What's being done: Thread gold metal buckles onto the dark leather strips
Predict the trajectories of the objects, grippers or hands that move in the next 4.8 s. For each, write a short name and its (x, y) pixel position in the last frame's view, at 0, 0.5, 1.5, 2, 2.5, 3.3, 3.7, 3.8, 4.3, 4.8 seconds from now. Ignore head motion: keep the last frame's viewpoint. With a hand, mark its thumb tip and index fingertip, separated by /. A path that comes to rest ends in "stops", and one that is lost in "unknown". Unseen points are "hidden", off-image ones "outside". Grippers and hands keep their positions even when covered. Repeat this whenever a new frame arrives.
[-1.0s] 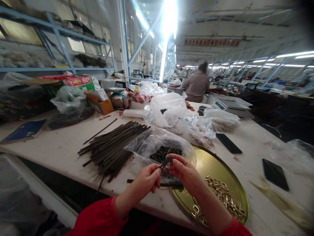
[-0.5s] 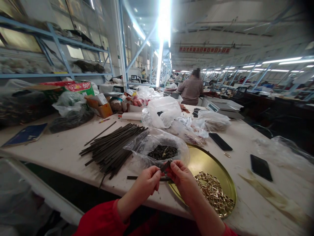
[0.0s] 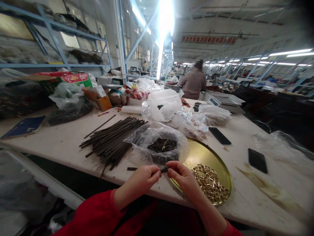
dark leather strip: (163, 170) (171, 183) (165, 177) (160, 177) (161, 175) (161, 178) stops
gold metal buckle: hidden hidden (173, 185) (169, 176) (168, 175) (167, 180) stops
left hand: (160, 173)/(157, 181) (165, 182)/(166, 173) (172, 182)/(170, 182) (167, 179)/(165, 182) (166, 178)/(165, 179) (167, 181)/(165, 185) (165, 181)/(165, 183) (165, 182)/(165, 183) (165, 182)/(165, 184) (166, 183)/(165, 187)
right hand: (166, 172)/(166, 166) (163, 188)/(162, 186) (176, 185)/(175, 183) (169, 180)/(168, 178) (170, 179)/(169, 176) (170, 182)/(168, 182) (170, 184)/(167, 184) (170, 182)/(169, 182) (171, 183)/(169, 183) (167, 182)/(168, 176)

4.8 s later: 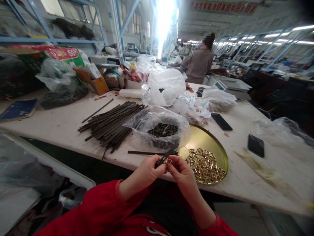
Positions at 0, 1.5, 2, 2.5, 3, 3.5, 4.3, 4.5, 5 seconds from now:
dark leather strip: (160, 162) (162, 164) (158, 168) (159, 170) (160, 169) (158, 169) (161, 174) (161, 172) (159, 170)
gold metal buckle: (168, 161) (168, 162) (162, 168) (162, 171) (164, 169) (162, 171) (165, 177) (166, 174) (165, 170)
left hand: (166, 166)/(165, 169) (158, 165)/(157, 173) (164, 170)/(163, 170) (163, 173)/(162, 173) (165, 172)/(162, 173) (160, 171)/(157, 174) (163, 177)/(161, 179) (163, 175)/(161, 177) (162, 173)/(162, 175)
right hand: (167, 164)/(168, 159) (169, 164)/(170, 159) (164, 167)/(164, 168) (164, 170)/(164, 170) (167, 167)/(167, 167) (170, 179)/(165, 171) (167, 179)/(172, 181) (166, 176)/(170, 177) (169, 175)/(168, 176)

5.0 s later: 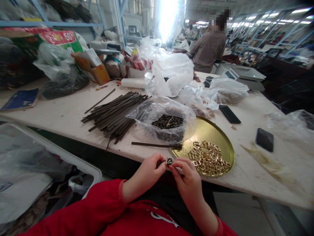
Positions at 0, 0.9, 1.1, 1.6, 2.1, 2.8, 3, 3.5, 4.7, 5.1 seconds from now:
dark leather strip: (163, 162) (166, 164) (166, 164) (165, 167) (164, 169) (167, 173) (165, 172) (165, 171) (170, 173) (170, 165)
gold metal buckle: (169, 162) (170, 163) (170, 163) (170, 166) (169, 169) (171, 171) (169, 170) (168, 170) (172, 169) (171, 164)
left hand: (166, 164)/(165, 166) (169, 167)/(168, 167) (169, 165)/(167, 167) (168, 168)/(166, 170) (166, 172)/(165, 174) (170, 178)/(171, 177) (168, 176)/(169, 175) (166, 171)/(167, 176) (171, 173)/(173, 170) (173, 168)/(178, 171)
right hand: (174, 167)/(172, 168) (173, 171)/(173, 168) (172, 172)/(172, 169) (172, 174)/(173, 172) (171, 178)/(172, 175) (177, 178)/(174, 175) (175, 176)/(173, 172) (171, 173)/(166, 168) (176, 170)/(175, 169) (172, 161)/(171, 162)

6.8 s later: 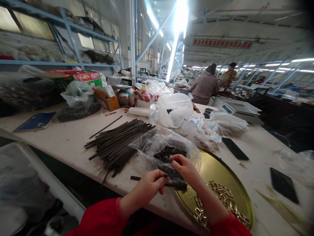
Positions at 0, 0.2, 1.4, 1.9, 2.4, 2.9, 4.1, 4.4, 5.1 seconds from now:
dark leather strip: (161, 177) (167, 175) (167, 189) (167, 199) (173, 208) (172, 216) (162, 227) (161, 235) outside
gold metal buckle: (166, 176) (171, 174) hidden (175, 200) (185, 210) (185, 218) (183, 230) (184, 235) outside
small dark leather loop: (171, 159) (173, 174) hidden (172, 198) (179, 209) (179, 218) (168, 229) outside outside
left hand: (168, 178)/(167, 183) (170, 177)/(170, 181) (175, 191)/(175, 185) (171, 205)/(176, 194) (176, 212)/(171, 207) (177, 221)/(170, 218) outside/(170, 232) outside/(169, 235) outside
right hand: (172, 160)/(170, 159) (173, 177)/(177, 178) (174, 192)/(172, 188) (178, 205)/(177, 193) (180, 216)/(180, 212) (175, 222)/(176, 215) (172, 228)/(175, 233) (172, 235)/outside outside

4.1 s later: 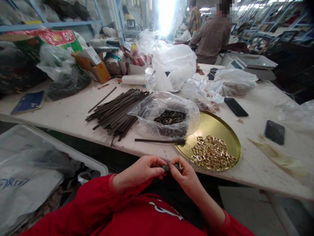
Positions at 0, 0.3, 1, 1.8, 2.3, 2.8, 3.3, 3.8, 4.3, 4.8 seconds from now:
dark leather strip: (161, 167) (162, 172) (165, 176) (167, 175) (165, 170) (166, 177) (166, 172) (161, 144) (157, 144) (157, 144)
gold metal buckle: (179, 167) (179, 170) (182, 175) (180, 178) (176, 171) (174, 176) (173, 174) (184, 146) stops
small dark leather loop: (166, 168) (166, 173) (168, 177) (169, 176) (172, 171) (171, 177) (171, 173) hidden hidden hidden
left hand: (164, 173)/(168, 169) (161, 174)/(168, 172) (168, 177)/(168, 174) (171, 181)/(165, 190) (165, 175)/(162, 181) (167, 182)/(165, 188) (168, 173)/(162, 180) (157, 144)/(156, 147) (128, 110)/(127, 111) (125, 110)/(122, 111)
right hand: (169, 167)/(172, 169) (170, 171)/(172, 172) (170, 175)/(172, 177) (174, 175)/(169, 172) (178, 172)/(171, 169) (178, 174)/(177, 179) (167, 181)/(166, 169) (181, 148)/(180, 145) (178, 147)/(180, 141) (180, 153)/(181, 147)

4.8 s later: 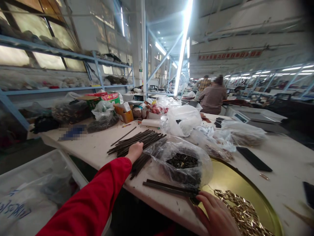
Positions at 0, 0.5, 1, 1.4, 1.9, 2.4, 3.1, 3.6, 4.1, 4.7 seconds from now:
dark leather strip: hidden (173, 175) (172, 225) (170, 208) (164, 196) (162, 196) (164, 198) (163, 197) (161, 200) (160, 211)
small dark leather loop: hidden hidden hidden hidden hidden hidden hidden hidden (184, 162) (187, 185)
left hand: (144, 147)/(141, 147) (162, 175)/(160, 177) (190, 216)/(193, 221) (182, 199)/(187, 200) (173, 182)/(179, 187) (172, 182)/(178, 185) (175, 187)/(177, 185) (175, 187)/(177, 185) (171, 187)/(176, 185) (178, 192)/(183, 199)
right hand: (197, 206)/(197, 198) (212, 197)/(206, 188) (197, 193)/(192, 201) (198, 162)/(194, 159) (187, 164)/(187, 163) (181, 163)/(180, 164) (183, 162)/(183, 162) (182, 163)/(180, 162) (186, 164)/(183, 160) (189, 188)/(187, 182)

